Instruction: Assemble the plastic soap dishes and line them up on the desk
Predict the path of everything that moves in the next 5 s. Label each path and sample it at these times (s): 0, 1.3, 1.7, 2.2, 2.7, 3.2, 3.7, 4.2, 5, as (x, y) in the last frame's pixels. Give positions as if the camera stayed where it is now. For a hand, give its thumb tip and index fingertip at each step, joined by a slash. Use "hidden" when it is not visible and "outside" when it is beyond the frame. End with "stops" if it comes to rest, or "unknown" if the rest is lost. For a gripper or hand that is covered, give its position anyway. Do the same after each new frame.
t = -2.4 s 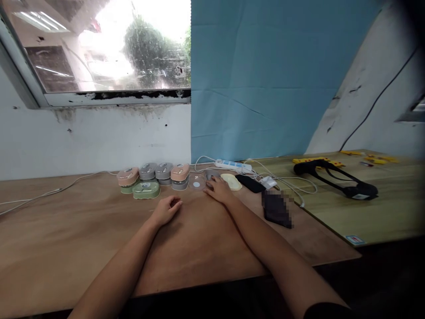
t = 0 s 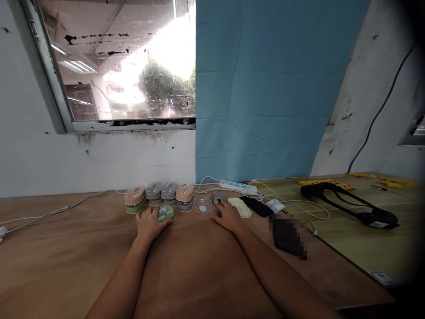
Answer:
green soap dish body: (162, 214) (186, 229) (187, 229) (187, 229) (189, 230) (189, 229) (189, 229) (187, 217) (178, 209)
clear plastic lid: (163, 211) (186, 223) (188, 207) (186, 207) (202, 202) stops
left hand: (170, 220)/(159, 208) (187, 238)/(182, 210) (173, 210)/(176, 211) (185, 216)/(179, 202) (193, 245)/(187, 217) (193, 245)/(187, 218) (193, 244)/(187, 218) (189, 224)/(181, 210) (189, 223)/(179, 206)
right hand: (212, 216)/(215, 205) (191, 234)/(187, 214) (202, 210)/(206, 194) (192, 219)/(189, 214) (208, 208)/(204, 203) (204, 213)/(203, 207) (204, 211)/(203, 210) (203, 209)/(202, 199) (190, 228)/(184, 210)

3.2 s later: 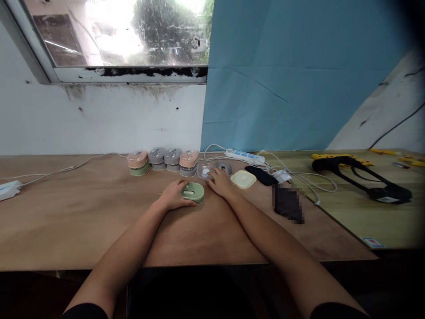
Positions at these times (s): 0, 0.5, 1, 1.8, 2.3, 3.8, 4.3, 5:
green soap dish body: (193, 192) (192, 192) (191, 181) (182, 174) (179, 172) (188, 179) (188, 178) (205, 161)
cream soap dish tray: hidden hidden hidden hidden (190, 169) (240, 174) (241, 171) (244, 173)
left hand: (195, 205)/(190, 183) (195, 205)/(190, 182) (192, 188)/(185, 175) (193, 187)/(183, 171) (187, 183)/(179, 169) (193, 192)/(183, 169) (193, 192)/(182, 169) unknown
right hand: (208, 179)/(207, 173) (208, 177)/(207, 177) (207, 175)/(207, 166) (193, 191)/(188, 175) (201, 179)/(197, 180) (232, 177)/(237, 177) (238, 181)/(235, 174) (202, 188)/(201, 176)

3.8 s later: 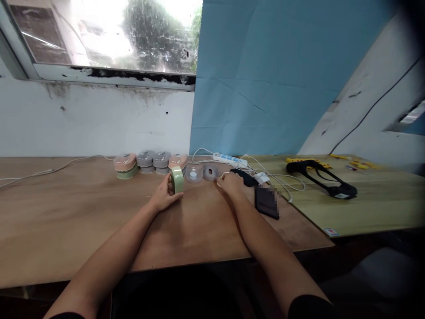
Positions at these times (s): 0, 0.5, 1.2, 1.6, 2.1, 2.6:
green soap dish body: (177, 181) (177, 181) (194, 164) (203, 155) (208, 165) (213, 166)
right hand: (218, 179)/(223, 179) (223, 183)/(221, 176) (190, 190)/(189, 178) (202, 177)/(198, 173) (210, 175)/(207, 169) (212, 175)/(209, 170)

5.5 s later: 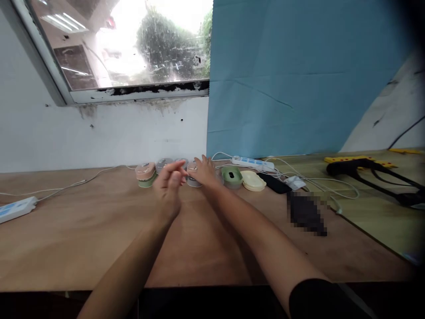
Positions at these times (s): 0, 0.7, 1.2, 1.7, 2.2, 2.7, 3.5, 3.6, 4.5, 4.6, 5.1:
pink soap dish body: (194, 169) (194, 175) (184, 191) (184, 192) (185, 192) (185, 192) (185, 193) (185, 193) (187, 192) (190, 191) (187, 185)
clear plastic lid: (195, 167) (197, 173) (187, 190) (214, 180) stops
left hand: (178, 176)/(179, 167) (177, 183)/(190, 186) (185, 187)/(194, 186) (184, 187)/(190, 186) stops
right hand: (190, 171)/(196, 159) (196, 189)/(200, 169) (195, 204)/(193, 186) (228, 178)/(229, 170) (221, 177)/(225, 175) (220, 180)/(220, 180) (216, 182)/(217, 184) (215, 182)/(217, 184) (189, 213)/(188, 190) (192, 211)/(189, 190) (198, 200)/(193, 185)

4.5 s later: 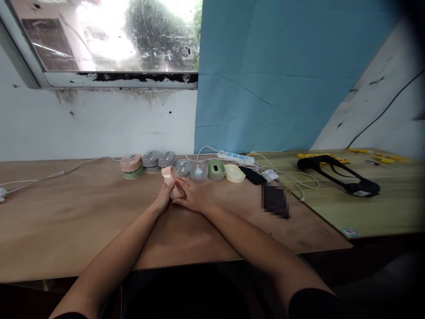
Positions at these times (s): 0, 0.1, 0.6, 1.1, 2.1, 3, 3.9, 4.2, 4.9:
pink soap dish body: (172, 182) (175, 181) (172, 175) (175, 171) (218, 163) stops
cream soap dish tray: hidden hidden (169, 178) (169, 178) (172, 180) (173, 181) (173, 181) (174, 180) (224, 150)
right hand: (173, 202)/(174, 180) (176, 199)/(175, 180) (183, 189)/(179, 175) (181, 191)/(179, 175) (224, 164)/(227, 164) (215, 169)/(220, 170) (214, 170)/(221, 170) (203, 174)/(207, 165) (228, 162)/(228, 159)

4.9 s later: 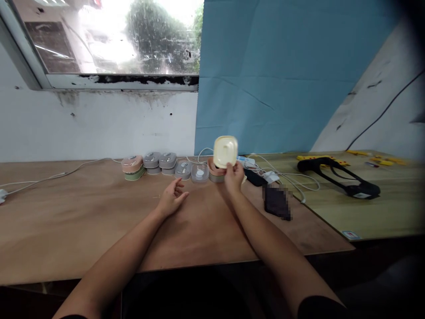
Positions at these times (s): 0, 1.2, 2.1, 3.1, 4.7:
cream soap dish tray: (225, 152) (234, 171) stops
gray soap dish body: (168, 160) (168, 160) (168, 161) (165, 173) (187, 199)
clear plastic lid: (168, 158) (168, 158) (168, 157) (166, 171) (195, 175)
left hand: (187, 193)/(182, 178) (188, 197)/(189, 193) (174, 167)/(165, 156) (168, 181)/(155, 169) (182, 181)/(185, 176)
right hand: (229, 164)/(228, 160) (247, 167)/(247, 165) (197, 186)/(193, 186) (194, 186)/(191, 181) (192, 188)/(203, 169)

